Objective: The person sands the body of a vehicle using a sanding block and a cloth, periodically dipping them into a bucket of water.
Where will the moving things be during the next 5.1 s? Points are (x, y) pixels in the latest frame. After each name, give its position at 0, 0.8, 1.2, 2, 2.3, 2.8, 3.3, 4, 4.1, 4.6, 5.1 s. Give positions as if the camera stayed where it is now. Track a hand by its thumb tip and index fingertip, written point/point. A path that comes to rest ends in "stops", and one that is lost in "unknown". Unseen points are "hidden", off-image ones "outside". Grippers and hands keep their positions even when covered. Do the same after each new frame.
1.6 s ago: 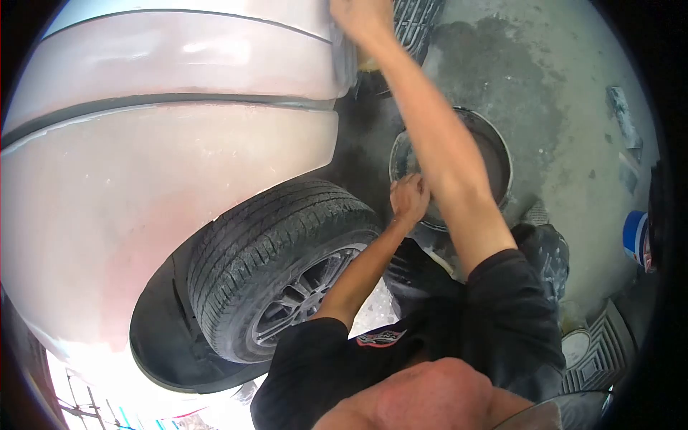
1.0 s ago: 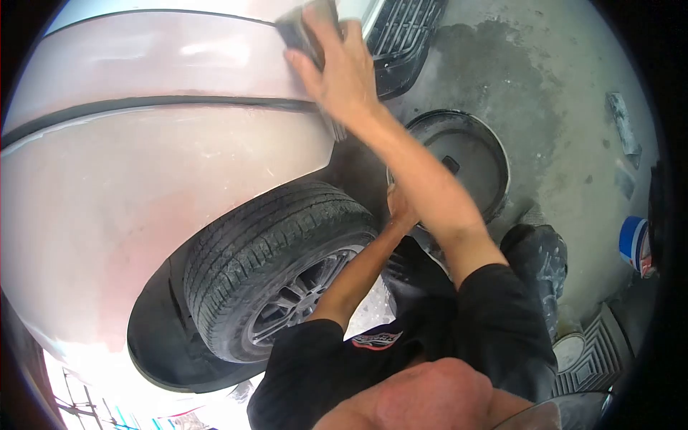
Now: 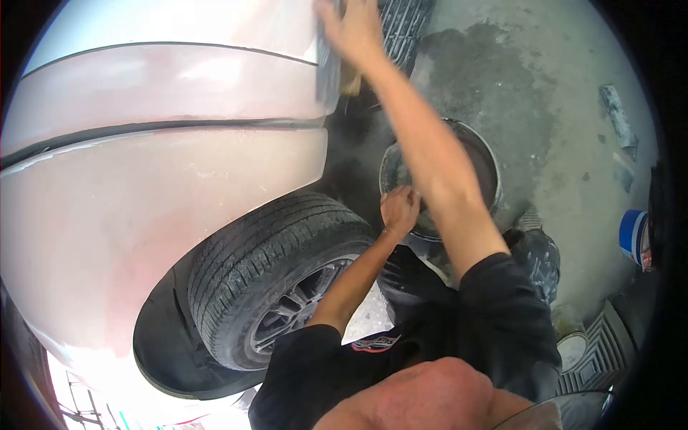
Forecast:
long sanding block with sandpaper: (334, 54) (374, 31) (425, 91) (454, 85) (462, 84) (478, 85) (476, 85) (470, 93) (470, 92) (470, 89) (477, 89)
blue cloth: hidden hidden hidden hidden hidden (456, 172) (457, 179) (457, 190) (452, 188) (357, 125) outside
left hand: (419, 194)/(412, 193) (423, 188)/(414, 195) (427, 213)/(415, 205) (480, 203)/(475, 209) (480, 201)/(476, 207) (465, 182)/(450, 171) (475, 197)/(468, 193) (461, 179)/(454, 176) (450, 166)/(449, 164) (358, 112)/(333, 107) (276, 17)/outside
right hand: (317, 11)/outside outside (458, 50)/(446, 50) (477, 47)/(461, 51) unknown

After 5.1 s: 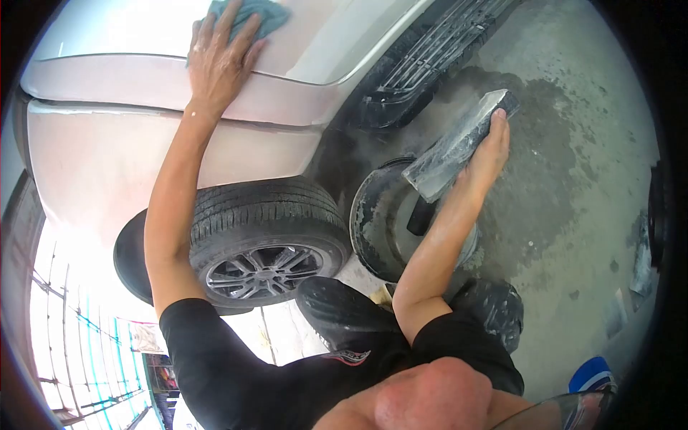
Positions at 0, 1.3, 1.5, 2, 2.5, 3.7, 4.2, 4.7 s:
long sanding block with sandpaper: (459, 145) (315, 74) (293, 100) (321, 82) (283, 101) (293, 89) (315, 84) (292, 88)
blue cloth: (253, 17) hidden hidden hidden (176, 48) (196, 30) (182, 41) (181, 47)
left hand: (262, 39)/(261, 13) (186, 35)/(194, 16) (183, 39)/(183, 22) (191, 40)/(190, 26) (193, 37)/(191, 22) (199, 33)/(201, 19) stops
right hand: (504, 111)/(489, 106) (298, 70)/(321, 37) (283, 107)/(296, 75) (312, 47)/(342, 20) (277, 95)/(293, 62) (279, 96)/(290, 65) (299, 48)/(322, 19) (284, 72)/(301, 46)

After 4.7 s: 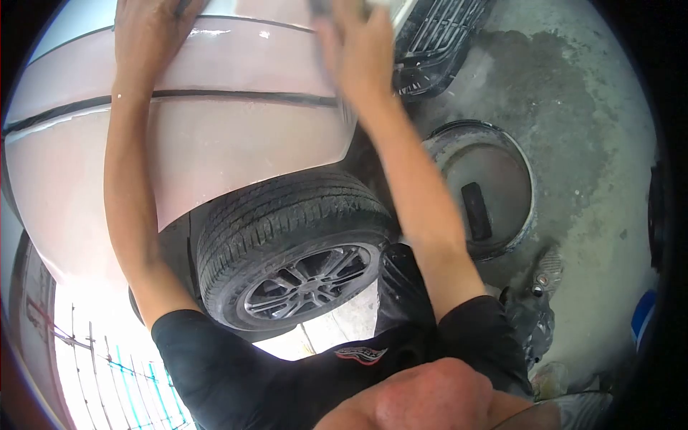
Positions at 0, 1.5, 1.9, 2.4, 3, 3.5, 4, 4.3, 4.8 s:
long sanding block with sandpaper: (335, 43) (345, 35) (328, 25) (329, 52) (365, 46) (370, 48) (346, 22) (373, 41) (334, 37)
blue cloth: (183, 5) (187, 0) outside outside outside outside outside outside outside
right hand: (323, 26)/outside (331, 9)/outside (309, 40)/outside (308, 71)/(321, 27) (336, 4)/outside outside (334, 27)/outside (342, 5)/outside (316, 54)/(325, 13)

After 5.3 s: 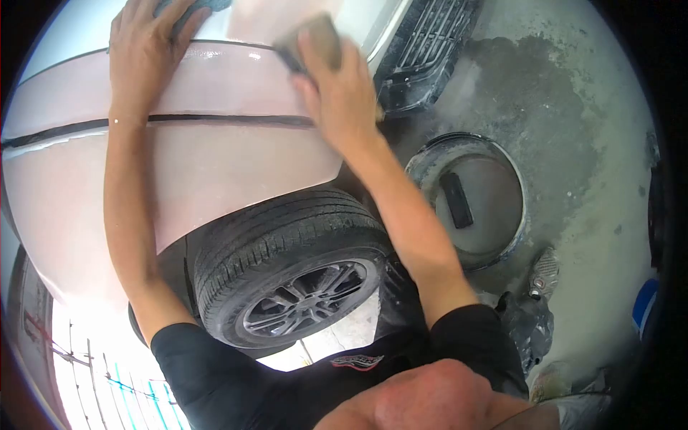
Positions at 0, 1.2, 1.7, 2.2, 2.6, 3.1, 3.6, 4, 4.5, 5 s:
long sanding block with sandpaper: (314, 59) (337, 58) (379, 52) (346, 41) (347, 43) (323, 67) (339, 46) (357, 53) (351, 53) (312, 61)
blue cloth: (193, 9) (197, 5) outside outside outside outside (182, 22) (180, 24) (182, 16) (196, 1)
right hand: (299, 80)/(300, 36) (324, 74)/(326, 32) (345, 16)/outside (334, 46)/(341, 6) (332, 48)/(341, 13) (305, 89)/(312, 44) (309, 13)/outside (319, 16)/outside (327, 3)/outside (296, 80)/(300, 36)

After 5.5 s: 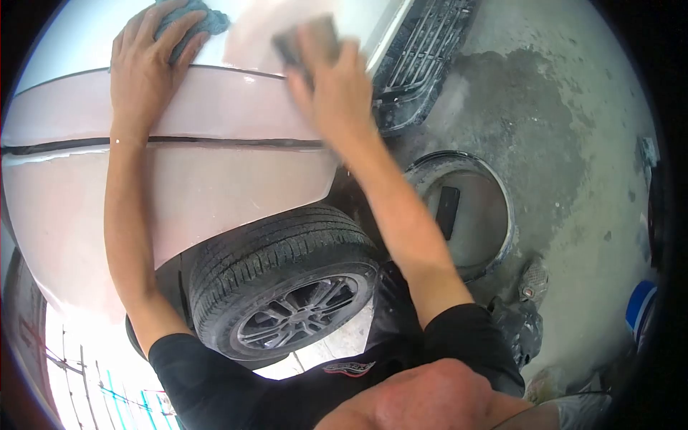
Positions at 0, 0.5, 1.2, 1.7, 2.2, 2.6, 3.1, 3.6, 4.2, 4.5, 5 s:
long sanding block with sandpaper: (310, 64) (326, 73) (296, 89) (293, 76) (293, 88) (316, 69) (352, 53) (308, 68) (300, 93) (282, 94) (343, 42)
blue cloth: (193, 24) hidden hidden (197, 35) (192, 22) (193, 23) (194, 25) (193, 34) (182, 47) (177, 54) (194, 32)
right hand: (293, 76)/(300, 30) (301, 21)/outside (275, 67)/(284, 19) (274, 64)/(286, 22) (272, 95)/(281, 49) (294, 72)/(313, 32) outside (284, 36)/outside (273, 64)/(285, 28) (261, 92)/(275, 46) outside

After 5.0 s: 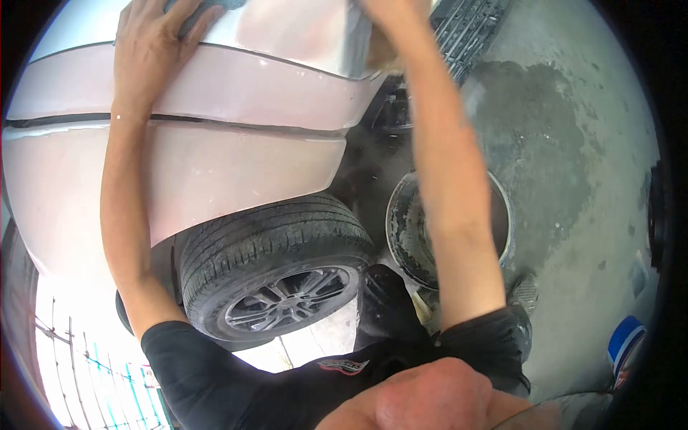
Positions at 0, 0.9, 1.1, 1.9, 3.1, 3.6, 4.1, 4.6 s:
long sanding block with sandpaper: (363, 34) (473, 93) (485, 90) (491, 115) (495, 112) (492, 114) (488, 114) (482, 117)
blue cloth: (206, 10) outside (336, 50) hidden hidden hidden hidden hidden
left hand: (214, 11)/outside outside (324, 72)/(356, 58) (484, 229)/(485, 218) (363, 58)/outside (374, 87)/(375, 30) (326, 106)/(331, 41) unknown
right hand: outside (500, 52)/(492, 49) (510, 52)/(502, 48) (511, 72)/(509, 67) (521, 75)/(518, 67) (519, 78)/(518, 73) (513, 74)/(512, 65) (506, 77)/(507, 68)

